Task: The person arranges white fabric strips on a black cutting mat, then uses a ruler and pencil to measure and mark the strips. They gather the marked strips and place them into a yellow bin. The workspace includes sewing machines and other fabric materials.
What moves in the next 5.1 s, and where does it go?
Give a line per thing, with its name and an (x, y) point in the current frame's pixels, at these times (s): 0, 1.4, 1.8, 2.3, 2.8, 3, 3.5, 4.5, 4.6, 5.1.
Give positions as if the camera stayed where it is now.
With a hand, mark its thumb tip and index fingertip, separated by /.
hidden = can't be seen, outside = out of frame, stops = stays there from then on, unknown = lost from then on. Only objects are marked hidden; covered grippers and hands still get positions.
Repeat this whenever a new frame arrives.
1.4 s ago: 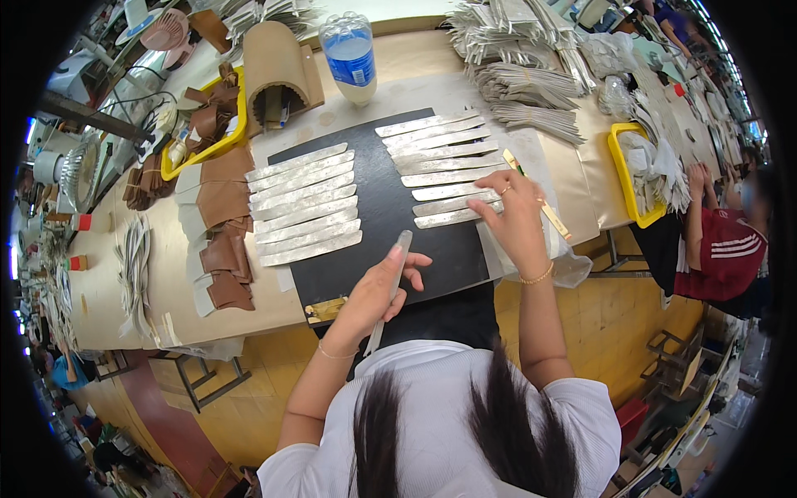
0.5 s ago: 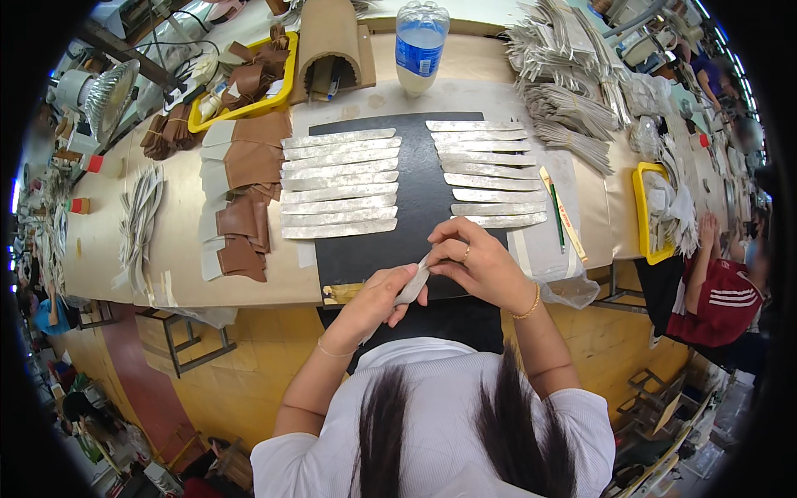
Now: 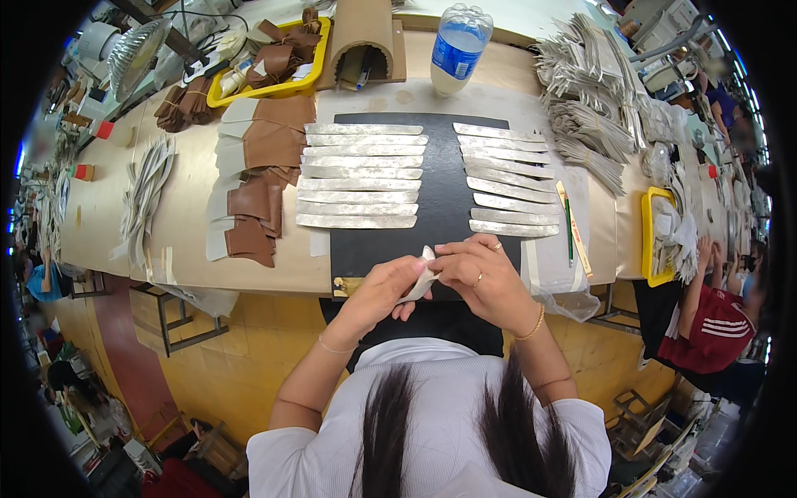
white fabric strip: (420, 281) (358, 240) (353, 234) stops
white fabric strip: (416, 288) (337, 277) (333, 271) (402, 277) (512, 254) (514, 245) (520, 238) stops
yellow template ruler: (575, 230) (575, 230) (575, 230) (575, 230) (575, 230) (575, 230) (569, 217) (578, 219) (577, 216) (450, 276)
green pencil: (569, 232) (569, 232) (569, 232) (569, 232) (569, 232) (569, 232) (572, 220) (591, 226) (597, 227) (480, 285)
left hand: (421, 262)/(430, 282) (341, 251)/(350, 259) (338, 239)/(344, 247) (399, 265)/(402, 257) (461, 281)/(466, 263) (471, 289)/(481, 268) (469, 285)/(482, 261) (467, 282)/(485, 265) (467, 283)/(483, 268) (434, 266)/(451, 253)
right hand: (442, 280)/(445, 276) (413, 235)/(420, 237) (408, 232)/(415, 225) (404, 266)/(404, 252) (491, 246)/(498, 244) (480, 240)/(487, 235) (559, 225)/(569, 222) (570, 221)/(578, 226) (566, 220)/(573, 226) (445, 279)/(454, 277)

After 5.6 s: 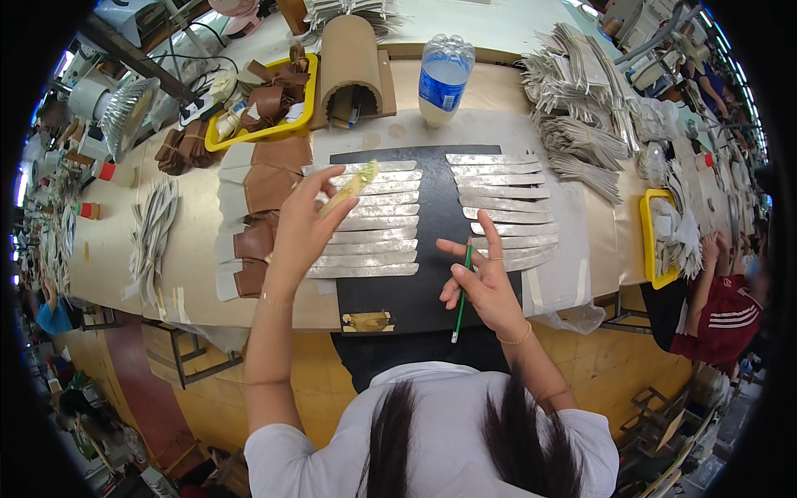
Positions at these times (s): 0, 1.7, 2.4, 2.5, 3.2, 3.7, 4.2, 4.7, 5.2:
yellow template ruler: (345, 193) (349, 172) (346, 169) (346, 169) (351, 174) stops
green pencil: (462, 290) (442, 142) (415, 144) (412, 145) (464, 139) (478, 155) (468, 154) (412, 156) (407, 159)
left hand: (350, 201)/(340, 191) (387, 182)/(388, 171) (373, 177)/(373, 169) (374, 177)/(373, 169) (370, 182)/(371, 169) (377, 189)/(378, 177) stops
right hand: (458, 263)/(458, 225) (410, 157)/(412, 161) (386, 155)/(396, 159) (384, 156)/(395, 159) (431, 135)/(428, 146) (443, 151)/(439, 159) (430, 153)/(429, 160) (388, 167)/(398, 170) (386, 169)/(397, 171)

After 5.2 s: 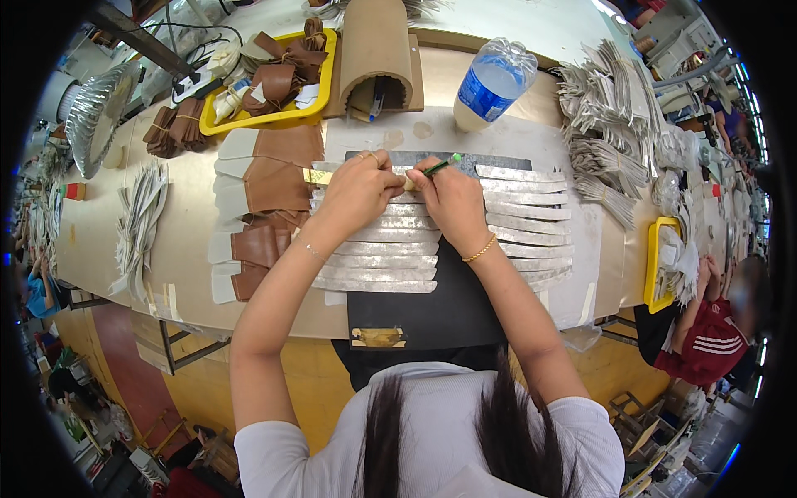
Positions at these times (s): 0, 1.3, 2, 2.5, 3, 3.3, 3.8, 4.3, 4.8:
yellow template ruler: (370, 181) (368, 193) (367, 196) (369, 208) (366, 209) (365, 210) (364, 208) (368, 221) (365, 220)
green pencil: (436, 168) (441, 175) (482, 179) (501, 195) (457, 195) (438, 196) (455, 193) (497, 209) (460, 212)
left hand: (397, 190)/(401, 182) (392, 201)/(394, 192) (389, 204)/(391, 193) (390, 216)/(391, 206) (390, 216)/(392, 204) (392, 216)/(392, 207) (390, 215)/(391, 205) (389, 229)/(391, 220) (390, 228)/(394, 218)
right hand: (409, 174)/(419, 176) (411, 183)/(419, 186) (440, 177)/(440, 182) (461, 188)/(458, 195) (423, 198)/(425, 198) (408, 201)/(415, 201) (421, 197)/(424, 201) (457, 204)/(454, 208) (425, 214)/(429, 214)

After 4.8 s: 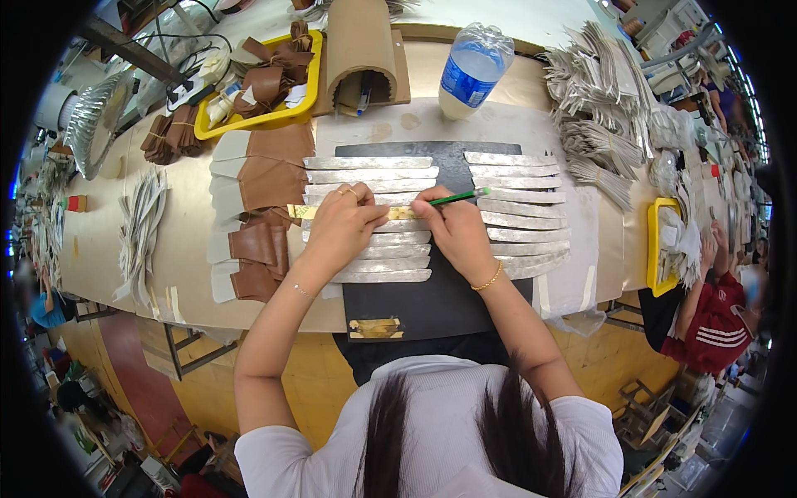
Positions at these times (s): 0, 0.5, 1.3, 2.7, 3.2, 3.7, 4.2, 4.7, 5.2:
yellow template ruler: (359, 213) (359, 212) (361, 224) (363, 222) (360, 226) (359, 236) stops
green pencil: (451, 199) (423, 200) (485, 210) (418, 215) (481, 204) (488, 216) (483, 218) (421, 226) (443, 213)
left hand: (383, 219)/(386, 209) (383, 219)/(385, 213) (380, 231)/(381, 223) (385, 229)/(384, 223) (381, 234)/(383, 225) (378, 243)/(379, 233) unknown
right hand: (416, 203)/(421, 203) (396, 207)/(404, 204) (447, 206)/(445, 210) (394, 217)/(402, 215) (437, 202)/(435, 206) (449, 212)/(447, 214) (446, 215)/(443, 217) (395, 231)/(403, 231) (409, 222)/(413, 220)

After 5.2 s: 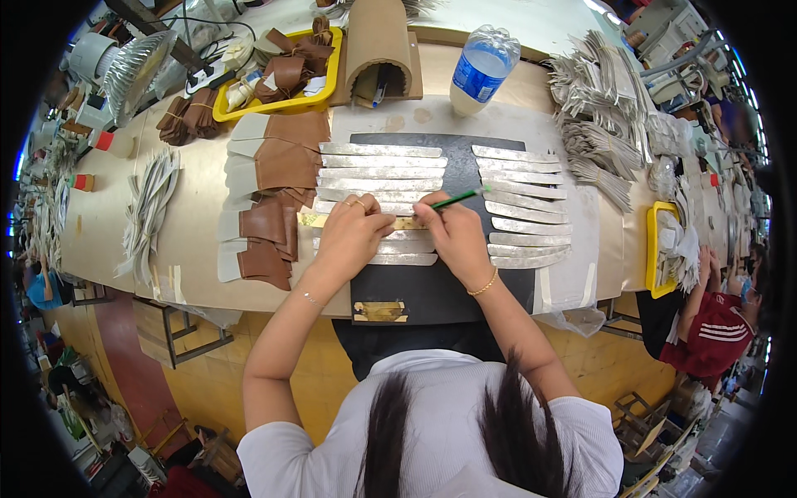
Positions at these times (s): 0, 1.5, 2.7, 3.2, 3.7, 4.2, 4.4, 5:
yellow template ruler: (366, 223) (365, 232) (366, 245) (365, 245) (365, 243) (368, 254) stops
green pencil: (451, 200) (435, 224) (484, 213) (444, 231) (427, 236) (503, 230) (499, 235) (463, 246)
left hand: (389, 228)/(389, 221) (385, 241)/(392, 233) (386, 254)/(388, 245) (386, 252)/(390, 243) (385, 251)/(391, 244) (385, 262)/(389, 253) stops
right hand: (418, 206)/(421, 207) (406, 227)/(412, 228) (446, 212)/(445, 217) (413, 234)/(417, 235) (402, 239)/(409, 239) (467, 223)/(462, 225) (464, 228)/(460, 228) (428, 247)/(431, 247)

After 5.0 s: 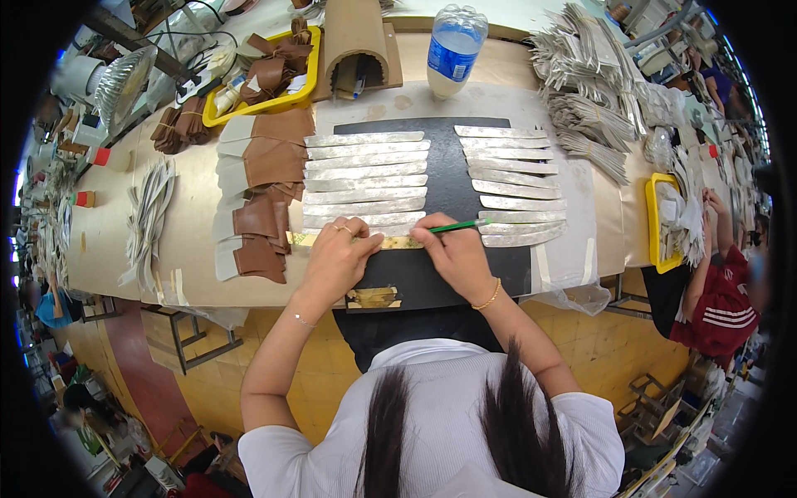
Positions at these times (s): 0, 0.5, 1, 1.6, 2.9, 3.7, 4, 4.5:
yellow template ruler: (356, 242) (356, 242) (352, 240) (404, 250) (515, 245) (525, 240) stops
green pencil: (452, 227) (421, 234) (471, 213) (451, 280) (555, 249) (570, 245) (561, 253) (543, 257)
left hand: (374, 248)/(381, 239) (371, 250)/(382, 239) (362, 243)/(368, 231) (402, 268)/(406, 244) (482, 257)/(485, 232) (485, 249)/(494, 232) (478, 254)/(493, 246) (484, 257)/(498, 248)
right hand: (416, 230)/(421, 230) (390, 238)/(399, 237) (429, 210)/(424, 206) (413, 301)/(423, 247) (545, 251)/(539, 235) (554, 236)/(553, 216) (537, 238)/(532, 230) (520, 244)/(519, 243)

